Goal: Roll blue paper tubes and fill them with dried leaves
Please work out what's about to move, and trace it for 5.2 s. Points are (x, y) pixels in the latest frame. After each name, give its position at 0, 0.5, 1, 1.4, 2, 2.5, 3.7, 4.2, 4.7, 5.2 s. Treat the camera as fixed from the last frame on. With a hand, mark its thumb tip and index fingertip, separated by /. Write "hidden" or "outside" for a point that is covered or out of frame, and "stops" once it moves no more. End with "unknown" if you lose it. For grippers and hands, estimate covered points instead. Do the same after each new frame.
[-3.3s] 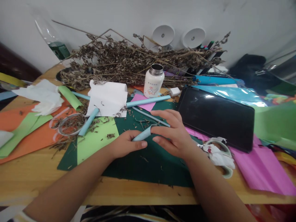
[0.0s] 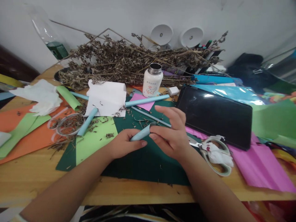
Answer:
short light-blue paper tube: (142, 133) (139, 135) (139, 136) (139, 136) (139, 126) (137, 123) (150, 141) (146, 142) (145, 141) (149, 139)
dried leaf sprig: hidden hidden hidden hidden hidden (161, 89) (163, 129) (158, 134) (156, 135) (159, 135)
left hand: (146, 143)/(139, 145) (142, 142)/(137, 144) (142, 142)/(137, 145) (140, 141)/(136, 145) (141, 135)/(133, 138) (140, 133)/(132, 137) (149, 154)/(140, 152) (147, 154)/(138, 153) (147, 154)/(139, 152) (149, 152)/(140, 151)
right hand: (152, 133)/(149, 131) (152, 133)/(149, 132) (153, 135)/(150, 135) (150, 144)/(143, 139) (164, 88)/(165, 90) (162, 90)/(163, 90) (165, 129)/(166, 127) (161, 135)/(159, 137) (158, 137)/(154, 138) (164, 134)/(169, 135)

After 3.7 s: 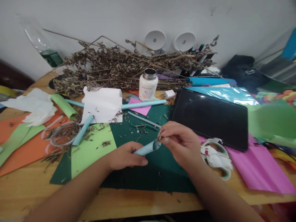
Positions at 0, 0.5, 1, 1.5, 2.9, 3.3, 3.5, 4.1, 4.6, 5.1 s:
short light-blue paper tube: (147, 149) (144, 149) (143, 149) (146, 147) (145, 143) (145, 145) (145, 145) (149, 146) (148, 146) (139, 131)
dried leaf sprig: (160, 138) (155, 142) (153, 144) (156, 144) (153, 138) (155, 142) hidden hidden hidden hidden
left hand: (147, 162)/(138, 161) (145, 163)/(136, 162) (145, 162)/(137, 161) (146, 161)/(138, 159) (147, 157)/(138, 156) (148, 159)/(138, 158) (147, 159)/(139, 158) (148, 159)/(139, 158) (147, 159)/(138, 159) (136, 137)/(142, 139)
right hand: (161, 137)/(162, 137) (158, 142)/(156, 145) (155, 146)/(151, 147) (161, 142)/(166, 144) (157, 140)/(157, 141) (162, 140)/(155, 141) (165, 150)/(154, 145) (168, 143)/(162, 141) (184, 136)/(173, 137) (162, 128)/(164, 128)

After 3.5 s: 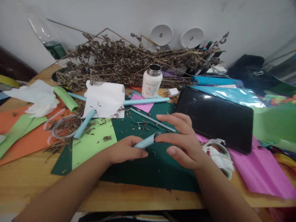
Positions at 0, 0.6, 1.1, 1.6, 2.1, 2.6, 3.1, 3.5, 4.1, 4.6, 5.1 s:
short light-blue paper tube: (146, 142) (149, 142) (148, 142) (140, 127) (135, 149) (140, 160) (140, 146) (144, 146) (144, 142) (137, 136) (129, 136)
long translucent glue stick: (152, 120) (152, 120) (152, 120) (150, 119) (188, 76) (235, 118) (226, 144) (232, 103) (230, 108) (237, 117) (149, 126)
left hand: (147, 155)/(139, 154) (148, 155)/(140, 155) (147, 156)/(138, 155) (137, 133)/(143, 135) (145, 150)/(142, 150) (151, 167)/(141, 165) (150, 156)/(149, 157) (151, 155)/(150, 156) (151, 153)/(151, 152) (149, 145)/(143, 147) (132, 124)/(137, 138)
right hand: (166, 147)/(155, 141) (170, 140)/(164, 137) (187, 133)/(176, 135) (163, 126)/(165, 125) (189, 107)/(182, 103) (183, 143)/(179, 142) (148, 152)/(145, 154) (153, 149)/(150, 149) (153, 143)/(150, 145) (205, 119)/(201, 123) (157, 134)/(164, 138)

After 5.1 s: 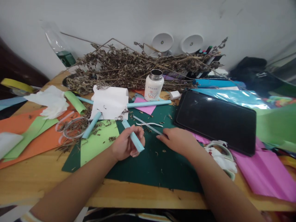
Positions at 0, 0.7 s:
left hand: (136, 125)/(141, 138) (129, 121)/(141, 139)
right hand: (159, 135)/(167, 139) (143, 152)/(140, 140)

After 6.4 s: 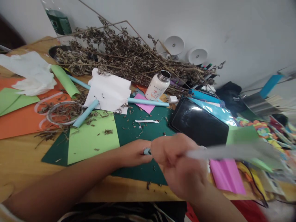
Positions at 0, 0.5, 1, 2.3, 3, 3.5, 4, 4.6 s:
short light-blue paper tube: hidden hidden (132, 128) (129, 126) (142, 152) (170, 54) (160, 105) (150, 154)
long translucent glue stick: (208, 153) hidden hidden (150, 131) (162, 146) stops
crumpled white tissue with red stain: hidden hidden (201, 161) (201, 161) (201, 161) (201, 161) (201, 161) (207, 155)

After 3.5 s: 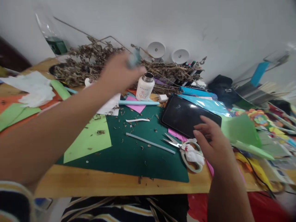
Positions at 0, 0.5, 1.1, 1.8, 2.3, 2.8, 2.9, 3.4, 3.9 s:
short light-blue paper tube: (134, 59) (134, 102) (133, 148) (138, 153) (134, 148) (134, 142) (132, 143) (130, 143) (133, 143)
white-handled scissors: (186, 150) (186, 150) (186, 150) (184, 149) (196, 152) (166, 172) (172, 168) (195, 157) (166, 157)
crumpled white tissue with red stain: (193, 155) (193, 155) (195, 146) (147, 103) stops
right hand: (195, 132)/(199, 120) (222, 179)/(221, 175) (195, 148)/(195, 153) (192, 161)/(193, 150) (200, 162)/(202, 154) (171, 196)/(162, 175) (174, 190)/(168, 168) (188, 161)/(189, 157) (163, 164)/(168, 162)

